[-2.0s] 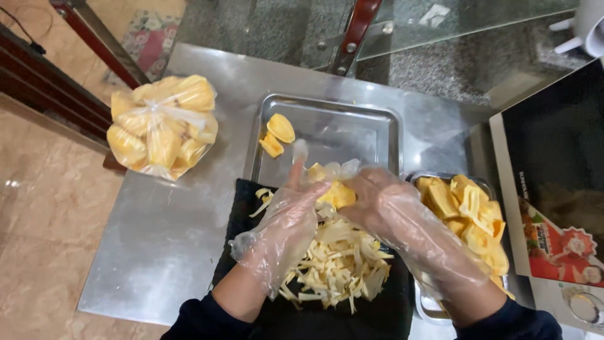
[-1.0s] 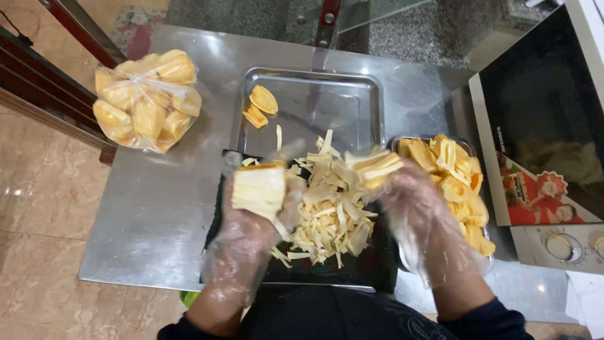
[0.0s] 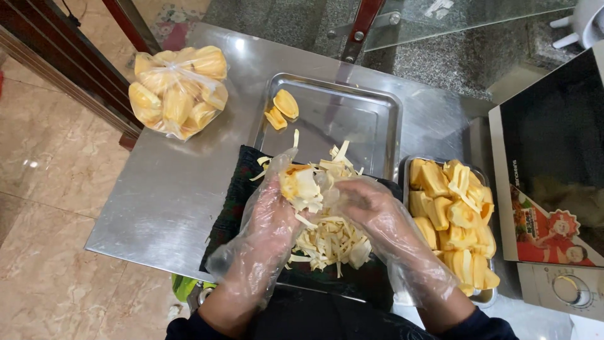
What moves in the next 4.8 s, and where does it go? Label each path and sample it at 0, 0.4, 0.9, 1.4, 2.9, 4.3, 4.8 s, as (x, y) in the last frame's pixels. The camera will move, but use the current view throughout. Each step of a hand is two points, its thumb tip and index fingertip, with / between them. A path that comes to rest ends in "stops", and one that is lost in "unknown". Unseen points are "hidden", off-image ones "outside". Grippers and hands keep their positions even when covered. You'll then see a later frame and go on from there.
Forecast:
yellow jackfruit pod with white fibers: (300, 186) (322, 178) (326, 197) (331, 179) (317, 169) (324, 178) (326, 178)
left hand: (279, 162)/(299, 161) (299, 147)/(318, 162) (307, 194)/(313, 175) (332, 184)/(328, 170) (299, 146)/(312, 129) (297, 177)/(296, 160) (299, 185)/(304, 158)
right hand: (338, 208)/(334, 183) (318, 195)/(327, 175) (349, 195)/(348, 184) (329, 205)/(349, 163) (334, 186)/(333, 185) (340, 197)/(338, 202) (340, 199)/(341, 201)

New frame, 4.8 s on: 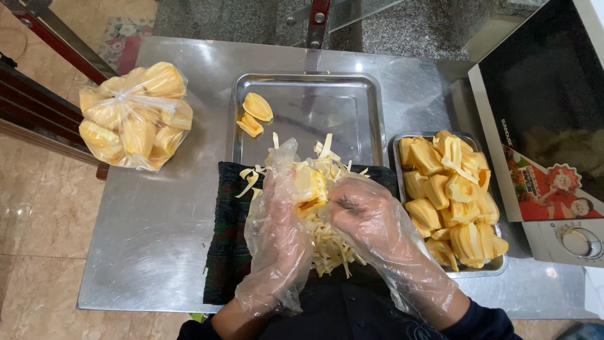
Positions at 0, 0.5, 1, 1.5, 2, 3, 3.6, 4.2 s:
yellow jackfruit pod with white fibers: (311, 188) (312, 187) (313, 190) (298, 190) (271, 178) (300, 191) stops
left hand: (282, 204)/(283, 170) (289, 198)/(298, 180) (285, 196)/(280, 173) (287, 204)/(300, 172) (238, 161)/(272, 153) (283, 176)/(301, 160) (276, 180)/(295, 167) (274, 183)/(291, 163)
right hand: (330, 207)/(331, 209) (330, 206)/(333, 207) (336, 204)/(334, 204) (335, 207)/(329, 207) (352, 199)/(351, 195) (318, 211)/(321, 202) (331, 214)/(324, 207) (340, 205)/(339, 196)

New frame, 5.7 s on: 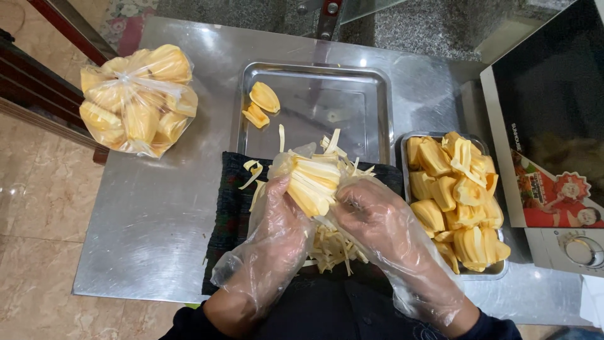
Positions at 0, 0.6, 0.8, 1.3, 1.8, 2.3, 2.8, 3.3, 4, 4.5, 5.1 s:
yellow jackfruit pod with white fibers: (312, 185) (315, 187) (319, 189) (322, 188) (322, 202) (320, 212) (287, 162) (313, 184) (324, 186) (320, 183) (326, 186)
bunch of pale jackfruit fibers: hidden hidden hidden hidden (358, 244) (389, 229) (403, 225) hidden hidden hidden hidden
left hand: (287, 177)/(308, 161) (311, 189)/(315, 157) (319, 189)/(316, 157) (322, 186)/(315, 156) (325, 215)/(325, 177) (326, 214)/(326, 183) (306, 166)/(290, 145) (287, 162)/(317, 160) (300, 199)/(309, 156) (298, 189)/(309, 151) (316, 191)/(310, 157)
right hand: (333, 205)/(337, 202) (341, 202)/(338, 200) (335, 210)/(356, 214) (341, 210)/(357, 213) (360, 220)/(356, 225) (389, 206)/(381, 206) (412, 210)/(404, 209) (344, 198)/(348, 193) (355, 204)/(346, 193) (348, 206)/(347, 194) (351, 202)/(350, 195)

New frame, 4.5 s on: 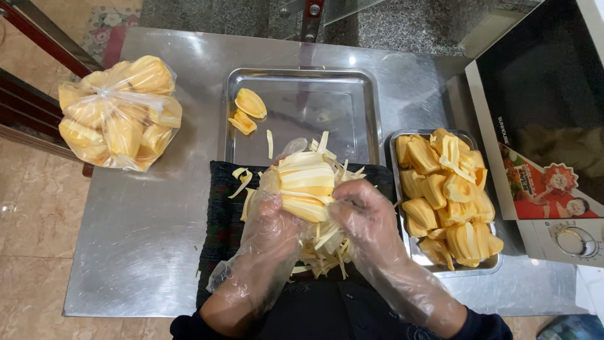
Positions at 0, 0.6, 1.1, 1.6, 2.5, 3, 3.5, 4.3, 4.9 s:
yellow jackfruit pod with white fibers: (306, 187) (312, 189) (314, 188) (302, 175) (303, 191) (309, 190) (320, 193) (335, 189) (328, 186)
left hand: (282, 195)/(293, 155) (301, 195)/(296, 161) (304, 189)/(296, 152) (310, 194)/(291, 156) (278, 184)/(301, 170) (277, 185)/(301, 165) (288, 193)/(301, 154) (319, 204)/(310, 162) (317, 204)/(305, 166)
right hand: (336, 208)/(334, 197) (338, 203)/(337, 197) (334, 196)/(332, 195) (347, 199)/(347, 200) (343, 215)/(332, 203) (349, 205)/(340, 204) (338, 205)/(344, 207) (357, 212)/(359, 202) (350, 208)/(350, 199)

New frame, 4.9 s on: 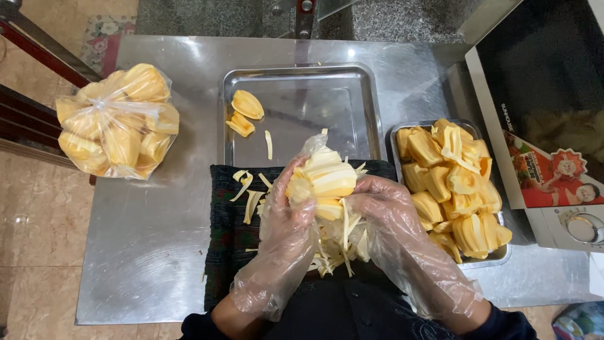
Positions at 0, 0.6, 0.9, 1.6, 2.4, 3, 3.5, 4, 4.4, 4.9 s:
yellow jackfruit pod with white fibers: (324, 185) (321, 184) (323, 188) (323, 187) (321, 193) (309, 197) (315, 206) (323, 213) (315, 220) (312, 213)
left hand: (312, 205)/(299, 166) (306, 185)/(311, 156) (308, 189)/(313, 152) (311, 177)/(316, 148) (316, 184)/(312, 168) (295, 178)/(300, 183) (302, 186)/(312, 192) (320, 197)/(326, 203) (300, 204)/(316, 205) (297, 196)/(320, 183)
right hand: (347, 207)/(347, 197) (353, 196)/(350, 188) (346, 199)/(346, 200) (348, 200)/(346, 192) (341, 202)/(347, 203) (353, 209)/(345, 204) (343, 210)/(342, 207) (349, 216)/(354, 211) (399, 174)/(394, 182) (341, 230)/(332, 211)

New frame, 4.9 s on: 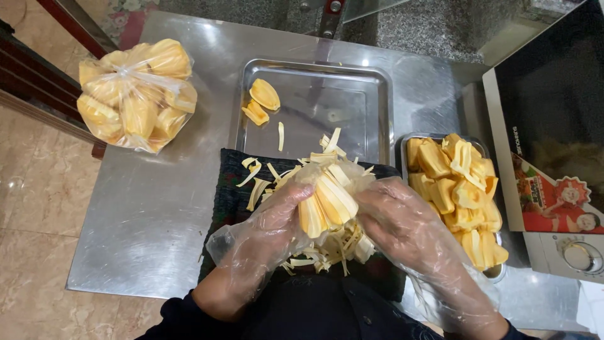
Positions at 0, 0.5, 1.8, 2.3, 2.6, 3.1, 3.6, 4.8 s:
yellow jackfruit pod with white fibers: (326, 200) (328, 201) (318, 202) (324, 205) (325, 207) (323, 211) (317, 207) (292, 215)
left hand: (314, 181)/(336, 173) (319, 189)/(326, 169) (290, 218)/(308, 171) (295, 204)/(316, 173) (295, 203)/(315, 177) (294, 204)/(311, 180) (296, 189)/(321, 178) (281, 182)/(327, 170)
right hand: (353, 219)/(347, 199) (357, 220)/(352, 207) (347, 220)/(348, 203) (352, 226)/(353, 207) (350, 221)/(357, 210) (348, 221)/(357, 217) (361, 223)/(365, 209) (383, 205)/(390, 200)

